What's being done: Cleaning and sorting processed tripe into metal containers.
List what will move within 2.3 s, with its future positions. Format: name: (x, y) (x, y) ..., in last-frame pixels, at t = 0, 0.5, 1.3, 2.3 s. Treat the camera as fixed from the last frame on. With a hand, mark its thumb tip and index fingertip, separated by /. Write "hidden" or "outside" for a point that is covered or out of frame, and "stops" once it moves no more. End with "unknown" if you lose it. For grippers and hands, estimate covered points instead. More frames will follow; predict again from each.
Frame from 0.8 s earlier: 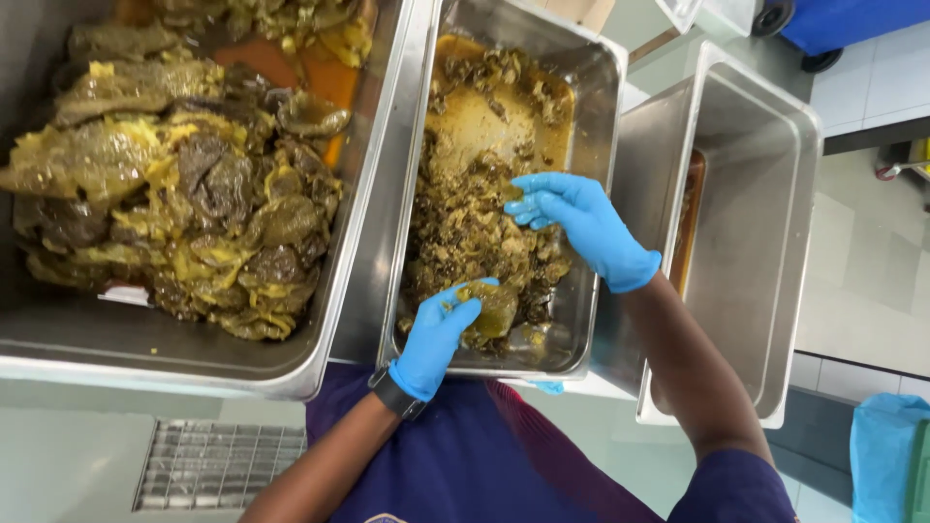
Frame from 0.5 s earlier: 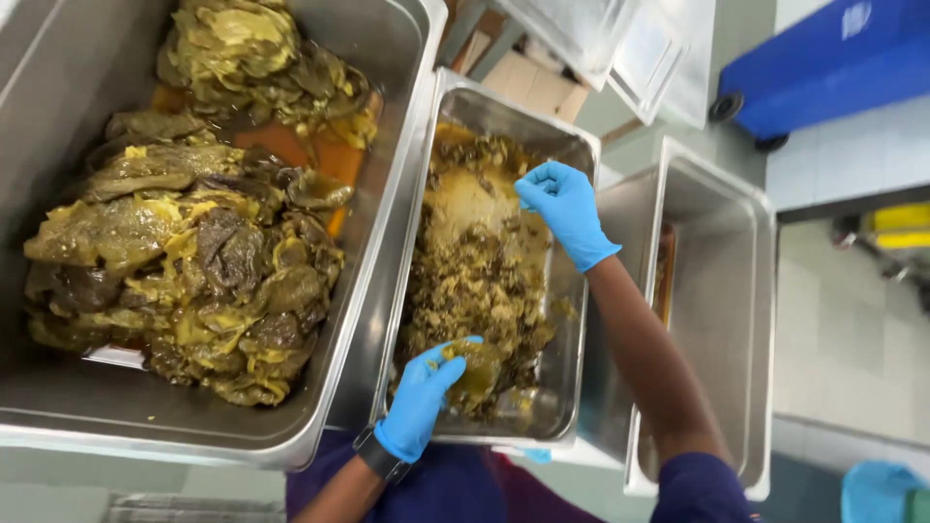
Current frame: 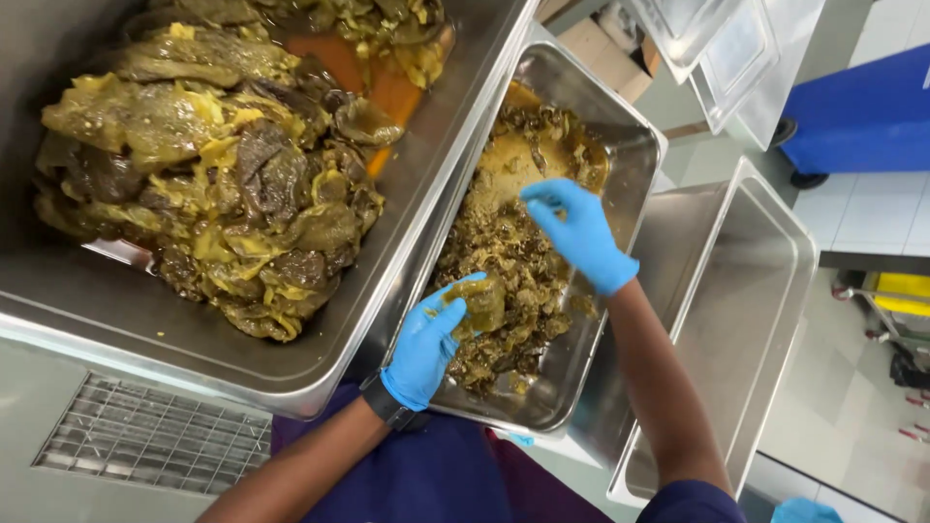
greenish-yellow piece of tripe: (478, 304) (490, 330) (500, 379) (510, 372)
left hand: (466, 305)/(484, 279) (475, 336)/(493, 308) (493, 393)/(497, 365) (485, 371)/(484, 364)
right hand: (535, 208)/(530, 194) (508, 340)/(509, 324) (550, 353)/(539, 346) (562, 357)/(568, 334)

